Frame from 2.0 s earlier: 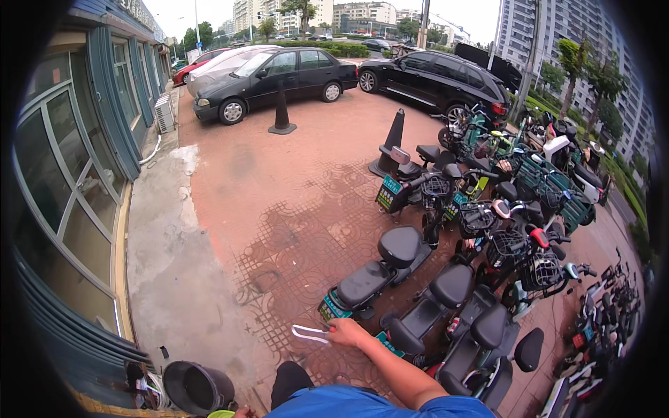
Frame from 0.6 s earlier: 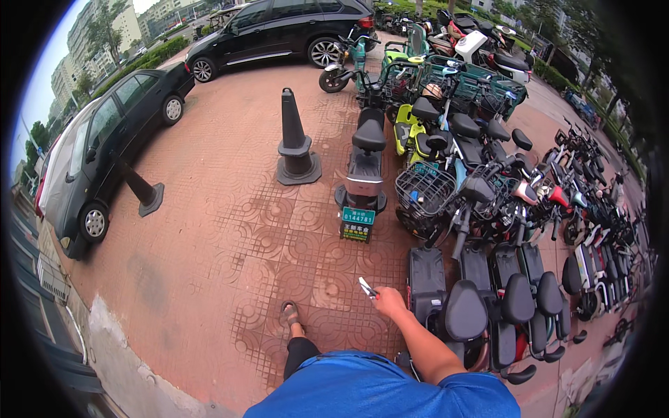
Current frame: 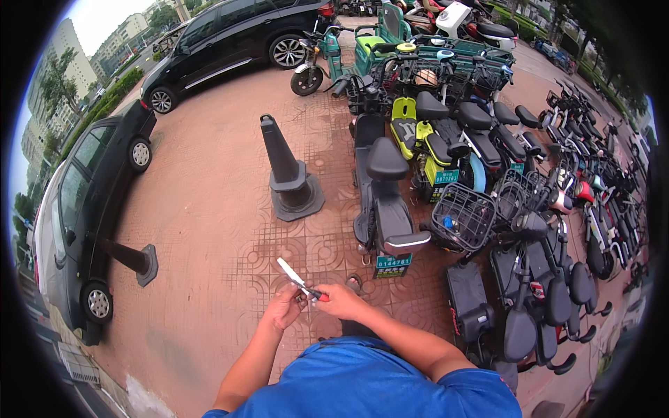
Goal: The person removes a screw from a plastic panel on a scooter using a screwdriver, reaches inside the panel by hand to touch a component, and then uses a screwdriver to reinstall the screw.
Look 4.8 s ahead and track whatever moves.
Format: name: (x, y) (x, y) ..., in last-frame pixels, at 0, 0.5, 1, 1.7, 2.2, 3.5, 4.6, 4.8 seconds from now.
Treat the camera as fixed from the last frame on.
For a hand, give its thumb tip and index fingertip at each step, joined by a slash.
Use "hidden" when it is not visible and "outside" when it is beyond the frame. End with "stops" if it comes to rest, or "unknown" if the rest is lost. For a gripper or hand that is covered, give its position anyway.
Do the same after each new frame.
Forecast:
red-handled screwdriver: (317, 295) (321, 193) (318, 148) (393, 126) (411, 148) (396, 168) (394, 180) (393, 182)
white plastic strip: (291, 273) (266, 251) (314, 179) (402, 167) hidden (396, 201) stops
small silver screw: hidden hidden hidden hidden hidden (386, 169) (389, 194) (389, 191)
left hand: (295, 282)/(300, 285) (266, 220)/(268, 225) (312, 142)/(316, 146) (362, 119)/(362, 122) (385, 139)/(387, 142) (386, 168)/(387, 170) (390, 194)/(388, 196) (390, 193)/(389, 195)
right hand: (315, 303)/(313, 295) (318, 198)/(320, 197) (311, 147)/(320, 148) (386, 124)/(388, 126) (408, 149)/(413, 150) (395, 168)/(399, 168) (393, 181)/(395, 180) (391, 184)/(394, 182)

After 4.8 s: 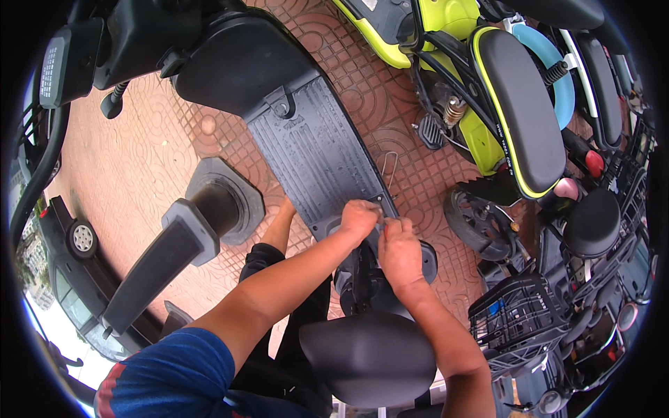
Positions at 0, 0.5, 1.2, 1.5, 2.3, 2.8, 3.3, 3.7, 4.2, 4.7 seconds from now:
red-handled screwdriver: (386, 224) (385, 218) (389, 214) (390, 215) (387, 219) (383, 215) (388, 212) stops
left hand: (381, 213)/(381, 212) (382, 205)/(387, 212) (384, 200)/(388, 210) (385, 202)/(391, 211) (386, 203)/(394, 212) (384, 205)/(394, 214) (386, 202)/(394, 210) (387, 202)/(390, 212) (309, 127)/(294, 145) (301, 108)/(279, 120)
right hand: (384, 234)/(389, 222) (377, 238)/(383, 222) (378, 235)/(388, 222) (385, 234)/(396, 219) (381, 230)/(396, 209) (381, 233)/(390, 205) (384, 228)/(395, 208) (391, 230)/(398, 216) (389, 228)/(394, 215) (383, 216)/(390, 215)

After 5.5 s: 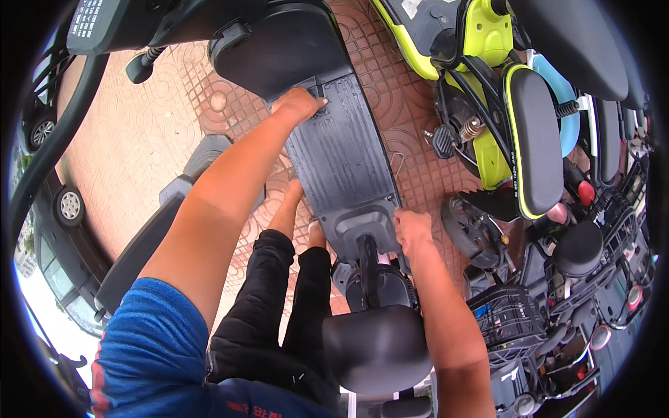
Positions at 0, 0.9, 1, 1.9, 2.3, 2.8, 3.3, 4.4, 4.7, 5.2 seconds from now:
red-handled screwdriver: (398, 212) (394, 213) (397, 213) (278, 272) (316, 253) (314, 254) (315, 256) (318, 250) (320, 249) (322, 235)
small silver screw: hidden hidden hidden (325, 200) (320, 199) (322, 210) (320, 210) (323, 218) stops
left hand: (324, 101)/(301, 104) (324, 103)/(301, 112) (324, 101)/(301, 109) (323, 203)/(337, 197) (319, 201)/(330, 199) (320, 206)/(328, 209) (317, 207)/(320, 211) (321, 218)/(322, 220) (323, 222)/(323, 220) (321, 221)/(321, 226)
right hand: (402, 216)/(404, 217) (393, 208)/(396, 212) (398, 204)/(402, 209) (265, 279)/(291, 262) (305, 257)/(319, 250) (305, 260)/(318, 252) (306, 261)/(316, 254) (311, 256)/(322, 250) (315, 252)/(323, 246) (312, 240)/(328, 234)

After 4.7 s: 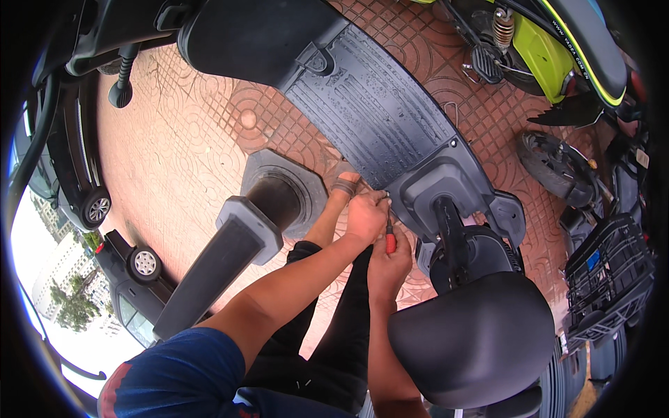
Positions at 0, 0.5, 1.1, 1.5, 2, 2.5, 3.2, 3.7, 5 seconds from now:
red-handled screwdriver: (390, 231) (388, 214) (387, 209) (391, 218) (387, 216) (389, 209) (397, 205) (397, 200) hidden
small silver screw: (387, 195) (386, 194) (385, 193) (386, 192) (385, 194) (388, 195) (385, 197) (386, 195) (396, 183)
left hand: (388, 200)/(387, 198) (385, 200)/(387, 206) (388, 194)/(391, 200) (385, 195)/(392, 201) (385, 193)/(393, 199) (386, 194)/(392, 198) (343, 258)/(350, 254) (325, 321)/(326, 317) (328, 325)/(329, 321)
right hand: (384, 237)/(394, 228) (377, 223)/(394, 211) (383, 227)/(392, 212) (385, 221)/(396, 210) (381, 224)/(396, 214) (372, 223)/(392, 208) (391, 213)/(406, 208) (394, 197)/(403, 197) (406, 201)/(402, 205)

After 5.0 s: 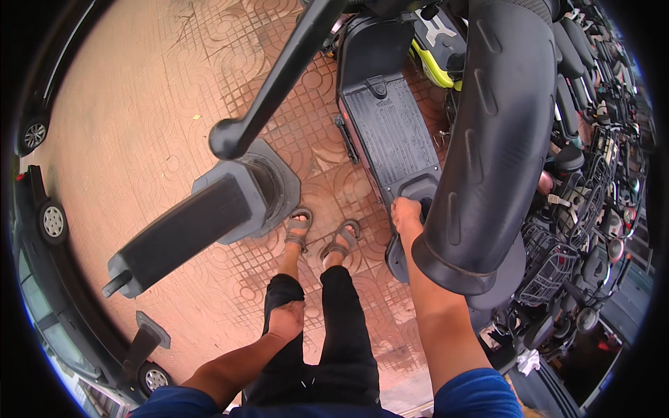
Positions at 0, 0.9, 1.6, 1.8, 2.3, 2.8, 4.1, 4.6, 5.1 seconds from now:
right hand: (393, 203)/(389, 206) (404, 189)/(407, 193) (407, 192)/(409, 195) (404, 198)/(409, 197) (404, 197)/(409, 198) (403, 193)/(411, 194) (397, 190)/(409, 191) (412, 194)/(414, 195) (400, 191)/(409, 188)

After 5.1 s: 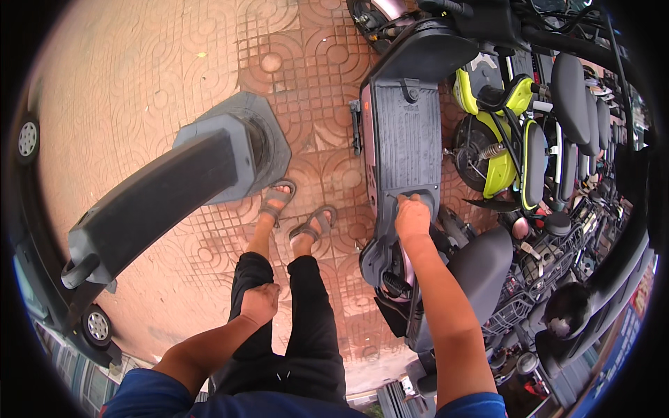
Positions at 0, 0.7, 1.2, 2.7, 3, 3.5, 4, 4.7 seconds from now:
right hand: (396, 198)/(405, 197) (403, 204)/(408, 197) (398, 200)/(399, 200) (400, 205)/(405, 203) (405, 200)/(406, 205) (405, 198)/(404, 199) (403, 211)/(403, 204) (399, 199)/(406, 198)

